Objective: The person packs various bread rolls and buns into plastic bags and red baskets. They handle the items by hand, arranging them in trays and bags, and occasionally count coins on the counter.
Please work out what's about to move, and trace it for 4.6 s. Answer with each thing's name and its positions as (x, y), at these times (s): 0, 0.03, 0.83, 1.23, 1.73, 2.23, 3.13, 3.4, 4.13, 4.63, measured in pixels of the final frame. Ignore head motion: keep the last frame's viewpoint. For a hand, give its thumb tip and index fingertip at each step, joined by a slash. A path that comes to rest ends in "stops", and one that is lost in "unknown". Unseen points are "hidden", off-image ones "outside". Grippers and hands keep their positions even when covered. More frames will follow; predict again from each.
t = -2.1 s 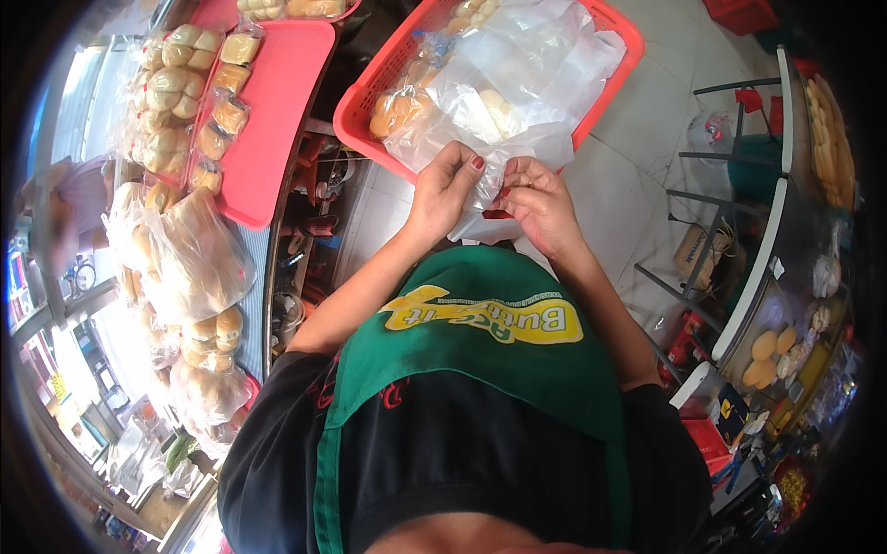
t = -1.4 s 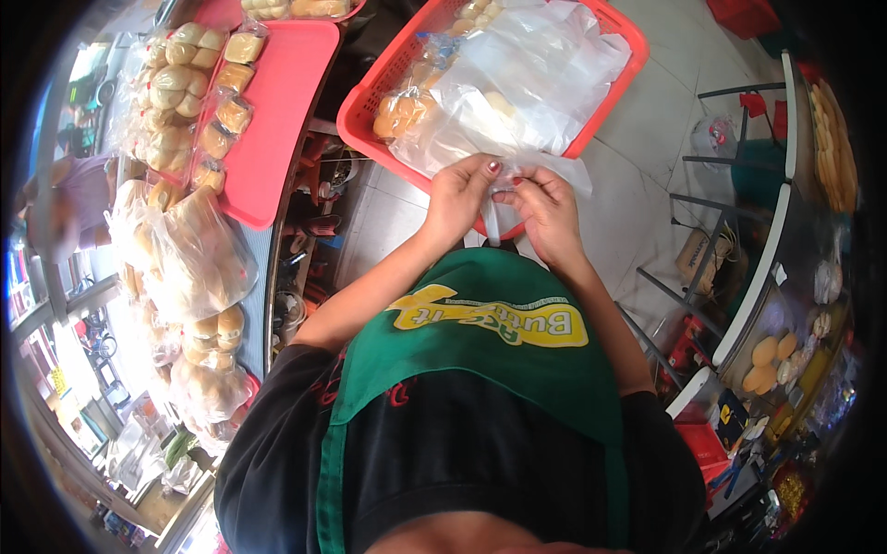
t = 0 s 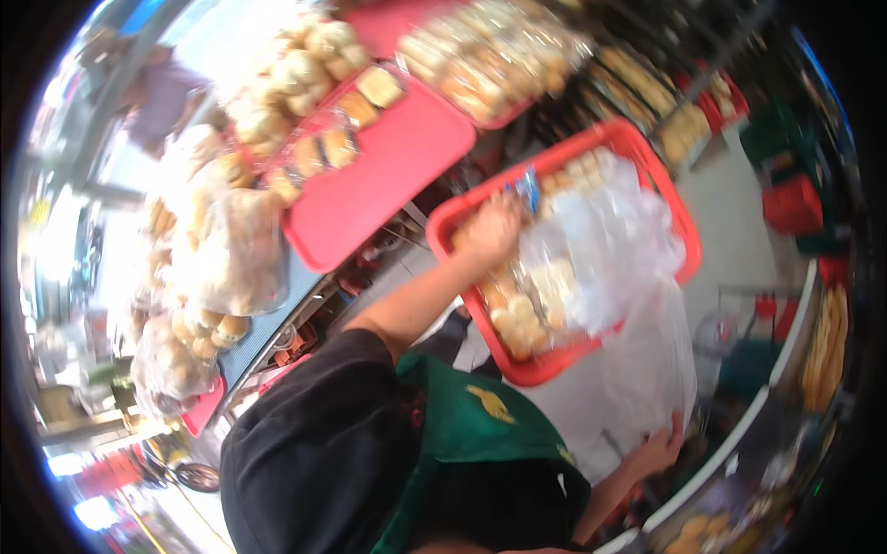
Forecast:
translucent plastic bag: (649, 363) (653, 358) (624, 284) (670, 276) (661, 312) (638, 301) (643, 247) (655, 256) (609, 377) (617, 358)
left hand: (517, 222)/(514, 210) (513, 223)/(508, 209) (477, 271)/(468, 260) (474, 257)/(477, 238) (123, 81)/(103, 101) (459, 226)/(470, 212) (497, 231)/(506, 214) (487, 275)/(489, 264) (493, 248)/(505, 224) (536, 290)/(566, 256)
right hand: (657, 432)/(676, 409) (662, 431)/(682, 408) (654, 322)/(663, 290) (711, 332)/(729, 314) (693, 306)/(712, 300) (563, 313)/(580, 282) (604, 296)/(616, 267) (688, 313)/(709, 295) (607, 382)/(621, 376) (579, 330)/(620, 324)

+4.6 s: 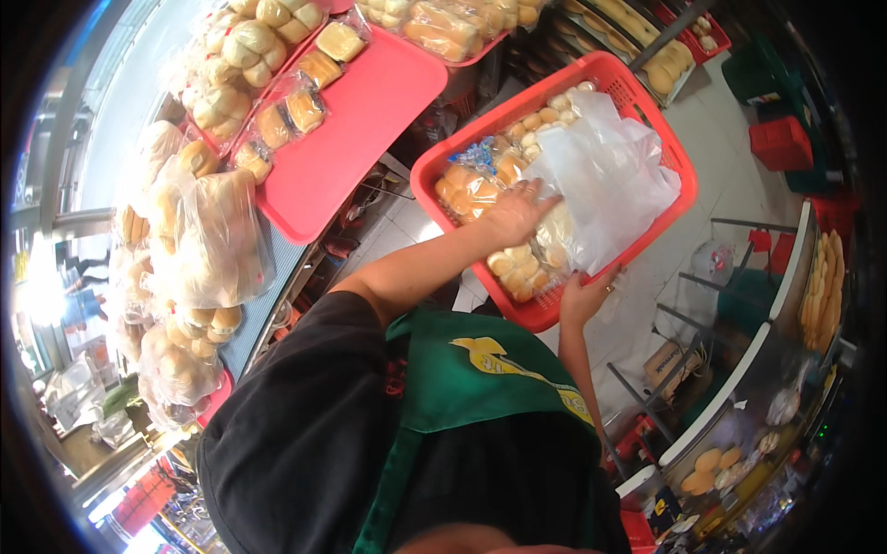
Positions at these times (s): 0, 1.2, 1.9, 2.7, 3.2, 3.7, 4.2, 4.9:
translucent plastic bag: (621, 298) (622, 294) (621, 286) (620, 285) (622, 287) (630, 285) (671, 315) (592, 276)
pile of white plastic bags: (607, 180) (637, 160) (639, 172) stops
wrapped pack of golden buns: hidden (591, 211) (591, 211) (591, 211) (591, 211) (582, 232) (614, 267) (609, 286)
wrapped pack of pale rolls: (557, 233) (557, 233) (557, 233) (555, 177) (588, 178) (592, 177) hidden hidden
left hand: (531, 234)/(558, 197) (608, 194)/(624, 168) (565, 196)/(575, 176) (535, 190)/(537, 150) (579, 210)/(592, 194) (562, 241)/(589, 199) (590, 279)/(633, 253) (605, 288)/(624, 261)
right hand: (580, 271)/(620, 263) (569, 270)/(615, 269) (570, 263)/(610, 259) (570, 268)/(614, 262) (573, 269)/(615, 263) (616, 292)/(634, 286) (624, 328)/(645, 274) (555, 345)/(545, 294)

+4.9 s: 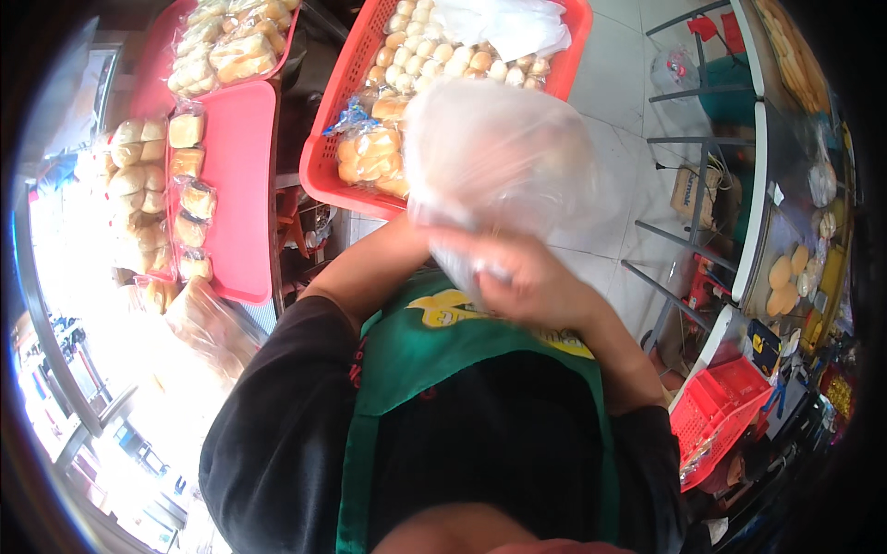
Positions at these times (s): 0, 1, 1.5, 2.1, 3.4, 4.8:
translucent plastic bag: (502, 163) (614, 179) (627, 187) (634, 246) (501, 94) (644, 209)
wrapped pack of golden buns: (534, 159) (568, 162) (574, 108) (583, 212) (447, 73) (612, 190)
left hand: (536, 163)/(536, 122) (598, 103)/(596, 64) (603, 106)/(614, 73) (588, 229)/(608, 193) (478, 147)/(484, 133) (473, 198)/(499, 146)
right hand: (504, 261)/(450, 219) (699, 273)/(703, 245) (727, 251)/(725, 235) (715, 284)/(721, 238) (572, 64)/(572, 34) (720, 222)/(718, 191)

